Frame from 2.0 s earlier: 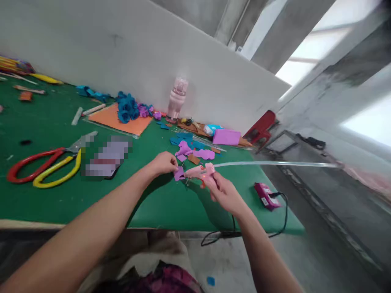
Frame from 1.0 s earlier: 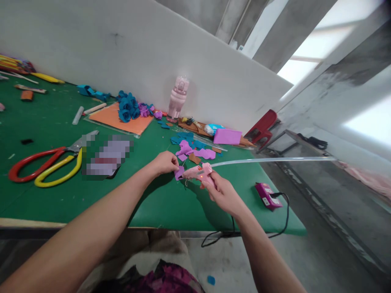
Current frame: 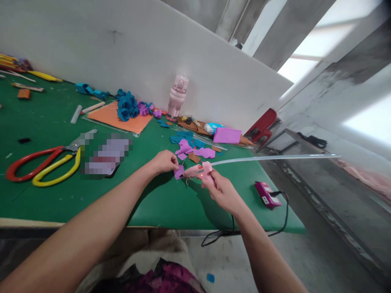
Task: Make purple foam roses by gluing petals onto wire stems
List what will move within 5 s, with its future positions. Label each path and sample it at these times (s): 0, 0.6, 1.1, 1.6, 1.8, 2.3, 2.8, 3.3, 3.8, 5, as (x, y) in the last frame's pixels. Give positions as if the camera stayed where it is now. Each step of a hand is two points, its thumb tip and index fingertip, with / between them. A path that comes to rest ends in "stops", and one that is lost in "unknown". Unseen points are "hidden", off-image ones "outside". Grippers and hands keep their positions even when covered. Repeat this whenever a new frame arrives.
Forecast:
pink hot glue gun: (202, 172) (205, 171) (206, 170) (206, 171) (207, 171) (204, 171) (205, 170) (212, 170) (215, 172) (223, 170)
purple foam rose with petal strip on wire stem: (181, 157) (182, 156) (182, 156) (182, 156) (182, 156) (182, 156) (182, 156) (182, 156) (183, 155) (185, 146)
left hand: (177, 169)/(177, 169) (178, 169)/(177, 169) (178, 169)/(177, 169) (178, 169)/(177, 169) (178, 169)/(177, 169) (177, 169)/(177, 170) (178, 169)/(177, 169) (177, 169)/(177, 169) (185, 167)/(180, 166) (185, 157)/(181, 158)
right hand: (204, 180)/(202, 177) (206, 179)/(203, 171) (207, 178)/(205, 172) (207, 177)/(205, 172) (207, 177)/(205, 173) (205, 180)/(203, 172) (206, 179)/(204, 176) (213, 174)/(209, 174) (217, 179)/(214, 177) (225, 164)/(230, 168)

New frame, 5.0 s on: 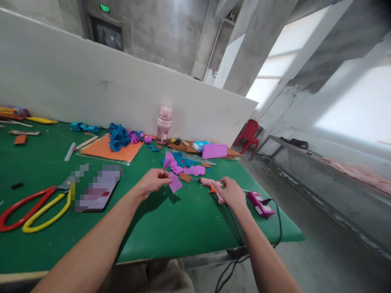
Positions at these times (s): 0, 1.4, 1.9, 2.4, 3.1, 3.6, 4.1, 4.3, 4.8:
purple foam rose with petal strip on wire stem: (173, 170) (175, 162) (177, 165) (177, 160) (179, 161) stops
left hand: (174, 180)/(171, 181) (169, 164)/(164, 167) (170, 169)/(167, 172) (174, 162)/(171, 164) (176, 170)/(173, 171) (177, 171)/(175, 173) (179, 173)/(176, 175) stops
right hand: (213, 181)/(219, 184) (186, 166)/(185, 168) (187, 165)/(186, 167) (188, 159)/(186, 162) (188, 160)/(187, 163) (188, 162)/(186, 164) stops

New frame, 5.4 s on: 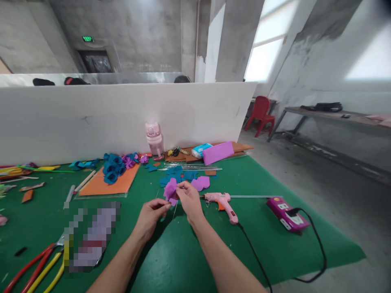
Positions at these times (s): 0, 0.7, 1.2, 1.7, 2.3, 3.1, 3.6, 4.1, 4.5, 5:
purple foam rose with petal strip on wire stem: (172, 191) (171, 192) (169, 191) (166, 190) (166, 190) (164, 193) stops
left hand: (171, 205)/(170, 205) (171, 206)/(170, 205) (170, 204)/(168, 204) (168, 203)/(167, 203) (169, 204)/(168, 202) (162, 199)/(163, 198) (162, 200)/(163, 199) stops
right hand: (176, 188)/(177, 191) (175, 187)/(176, 190) (174, 187)/(171, 189) (164, 199)/(165, 189) (165, 198)/(167, 188) (162, 203)/(163, 193) (162, 203)/(165, 191) (164, 204)/(165, 192) (166, 203)/(167, 189) (167, 202)/(166, 187)

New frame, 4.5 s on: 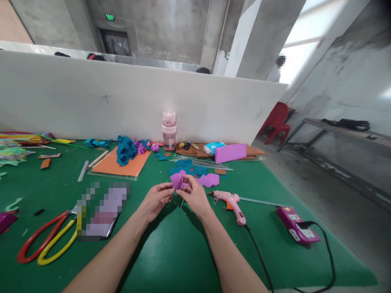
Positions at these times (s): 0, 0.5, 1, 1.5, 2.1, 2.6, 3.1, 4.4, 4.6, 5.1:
pink hot glue gun: (230, 200) (230, 200) (230, 200) (230, 200) (230, 200) (230, 200) (230, 200) (221, 194) (209, 195) (199, 193)
purple foam rose with petal strip on wire stem: (178, 181) (176, 180) (173, 179) (172, 179) (171, 180) (170, 179) (169, 181) (174, 183) stops
left hand: (175, 190)/(176, 185) (177, 190)/(176, 187) (176, 188)/(175, 185) (175, 188)/(170, 186) (175, 188)/(169, 185) (176, 187)/(173, 182) (173, 186)/(170, 180) (176, 192)/(175, 185) stops
right hand: (178, 191)/(180, 178) (179, 190)/(179, 176) (174, 189)/(174, 183) (174, 189)/(175, 184) (177, 191)/(170, 183) (180, 183)/(176, 182) (191, 179)/(186, 177) (223, 205)/(215, 200) (210, 207)/(205, 197) (200, 209)/(198, 195)

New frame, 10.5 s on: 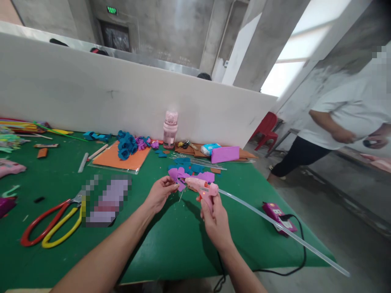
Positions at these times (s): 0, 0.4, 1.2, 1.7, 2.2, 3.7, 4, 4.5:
pink hot glue gun: (203, 190) (201, 189) (200, 190) (201, 190) (201, 189) (224, 187) (228, 189) (204, 189)
right hand: (203, 201)/(204, 189) (201, 201)/(201, 190) (200, 203)/(201, 190) (201, 202)/(201, 190) (201, 202)/(201, 190) (220, 191)/(220, 190) (224, 192)/(223, 194) (202, 199)/(203, 189)

